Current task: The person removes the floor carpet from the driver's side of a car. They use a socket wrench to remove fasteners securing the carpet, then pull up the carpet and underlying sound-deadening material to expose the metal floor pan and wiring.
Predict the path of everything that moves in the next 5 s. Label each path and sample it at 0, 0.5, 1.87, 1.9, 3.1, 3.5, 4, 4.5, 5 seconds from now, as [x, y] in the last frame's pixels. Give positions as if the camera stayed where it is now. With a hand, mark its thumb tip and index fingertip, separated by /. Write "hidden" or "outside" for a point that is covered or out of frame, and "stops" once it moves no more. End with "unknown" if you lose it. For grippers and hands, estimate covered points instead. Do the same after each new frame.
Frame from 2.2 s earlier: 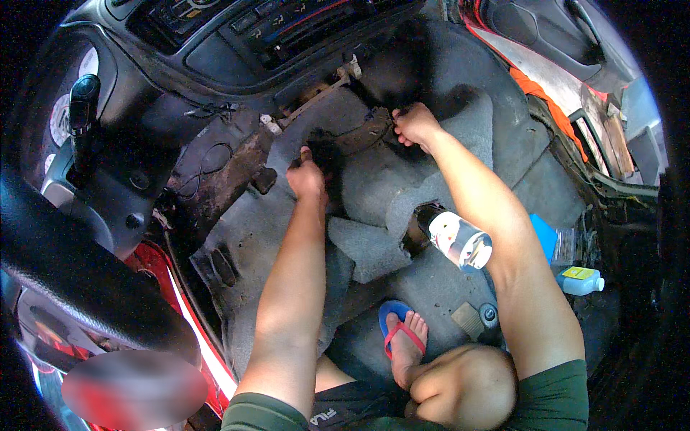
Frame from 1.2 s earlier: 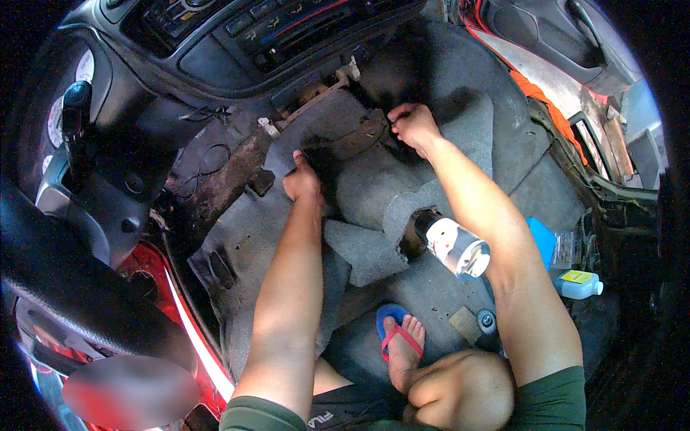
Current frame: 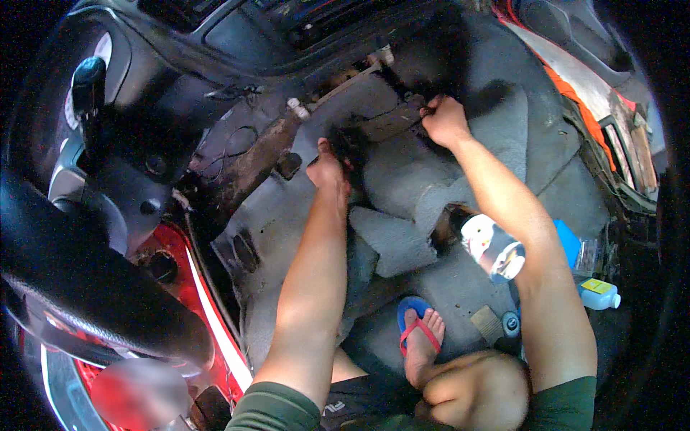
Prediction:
gray floor carpet: [397, 189] [407, 177] [394, 190] [392, 190] [391, 175] [358, 169] [375, 194] [381, 205] [386, 209]
dark metal bracket: [386, 123] [382, 116] [383, 126] [382, 126] [387, 123] [383, 127] [384, 124] [388, 123] [419, 126]
left hand: [321, 144]/[330, 148] [338, 70]/[334, 66] [342, 70]/[334, 67] [341, 69]/[333, 66] [334, 60]/[331, 57] [333, 77]/[335, 73] [306, 210]/[315, 210] [360, 240]/[333, 239] [344, 240]/[330, 255]
right hand: [417, 111]/[428, 109] [417, 117]/[427, 114] [417, 113]/[425, 108] [417, 113]/[425, 108] [418, 115]/[426, 110] [412, 112]/[426, 106] [413, 111]/[430, 108] [423, 120]/[437, 125] [462, 114]/[471, 126]

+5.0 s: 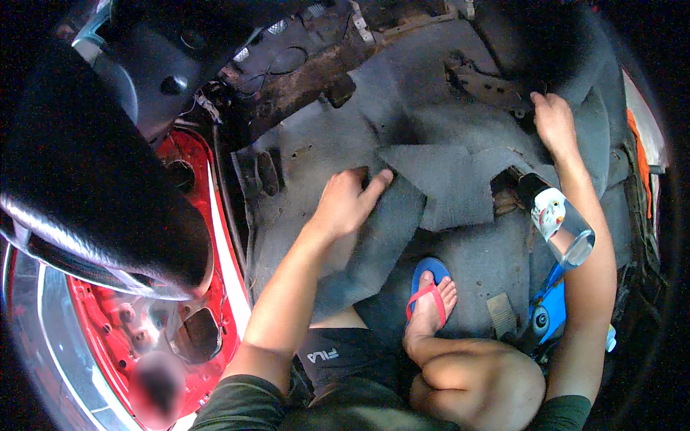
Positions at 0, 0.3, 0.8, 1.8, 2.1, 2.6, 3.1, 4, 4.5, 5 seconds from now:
gray floor carpet: [447, 151] [462, 144] [466, 140] [448, 134] [442, 140] [447, 145] [449, 142] [432, 157] [435, 152] [460, 149]
dark metal bracket: [488, 86] [536, 99] [520, 108] hidden hidden hidden hidden hidden hidden hidden
left hand: [389, 175]/[368, 188] [384, 136]/[367, 154] [427, 56]/[403, 26] [397, 79]/[378, 68] [377, 38]/[356, 28] [378, 63]/[364, 56] [410, 56]/[414, 53] [401, 33]/[397, 24] [399, 34]/[395, 25] [443, 61]/[424, 35]
right hand: [535, 90]/[540, 107] [571, 73]/[564, 81] [559, 120]/[560, 139] [452, 11]/[463, 20] [448, 11]/[453, 13] [448, 47]/[449, 26] [436, 42]/[436, 51] [437, 57]/[435, 68] [451, 49]/[448, 57] [456, 37]/[476, 25]

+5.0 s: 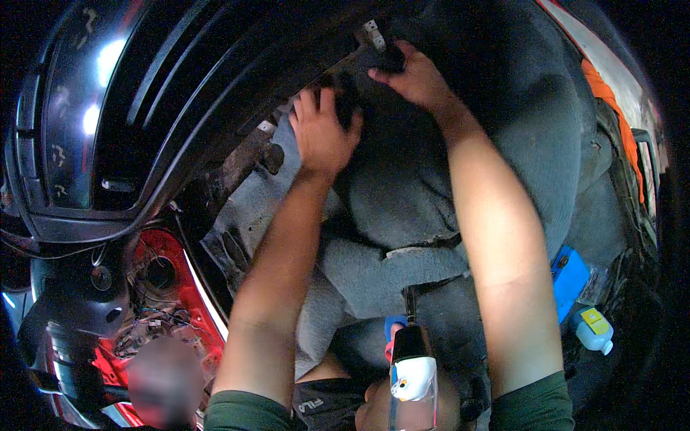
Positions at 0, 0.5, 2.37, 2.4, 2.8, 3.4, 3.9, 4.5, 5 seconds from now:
gray floor carpet: [399, 210] [403, 205] [397, 232] [398, 227] [388, 240] [399, 228] [401, 222] [391, 230] [394, 223]
left hand: [360, 113]/[332, 87] [369, 123]/[329, 82] [369, 277]/[347, 224] [374, 275]/[347, 223] [347, 138]/[342, 133] [315, 65]/[311, 51] [309, 61]/[300, 51] [367, 145]/[353, 129] [343, 80]/[328, 54]
right hand: [372, 73]/[395, 45] [368, 113]/[386, 105] [469, 200]/[493, 193] [450, 177]/[468, 160] [391, 125]/[394, 117] [417, 105]/[417, 104] [405, 107]/[408, 106] [384, 107]/[383, 114] [385, 100]/[382, 99]

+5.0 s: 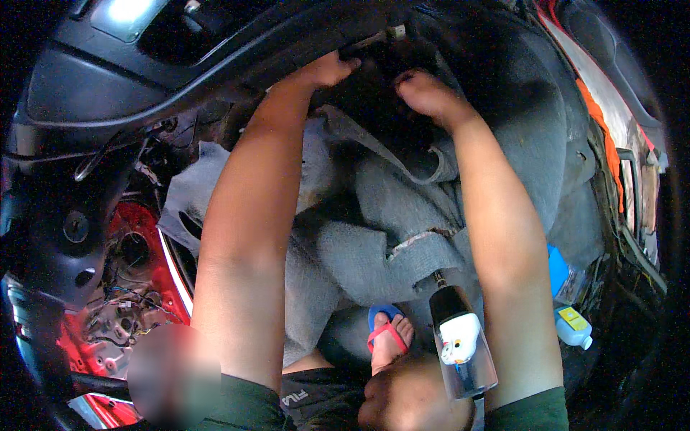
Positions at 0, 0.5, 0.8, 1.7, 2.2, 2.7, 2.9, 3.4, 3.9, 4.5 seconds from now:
handful of small dark fasteners: hidden hidden hidden [420, 53] [415, 55] [398, 64] [389, 67] [380, 68] [364, 67] [365, 76]
left hand: [354, 64]/[343, 38] [346, 77]/[336, 43] [350, 83]/[335, 56] [339, 80]/[328, 56] [347, 76]/[333, 51] [389, 81]/[391, 59] [383, 81]/[384, 57] [372, 74]/[369, 66] [351, 71]/[353, 60] [359, 75]/[356, 65]
right hand: [392, 89]/[387, 88] [438, 33]/[426, 35] [425, 35]/[411, 34] [421, 29]/[409, 34] [423, 36]/[408, 36] [407, 46]/[386, 51] [403, 49]/[381, 48] [401, 48]/[381, 47] [394, 51]/[375, 55] [373, 64]/[364, 64]

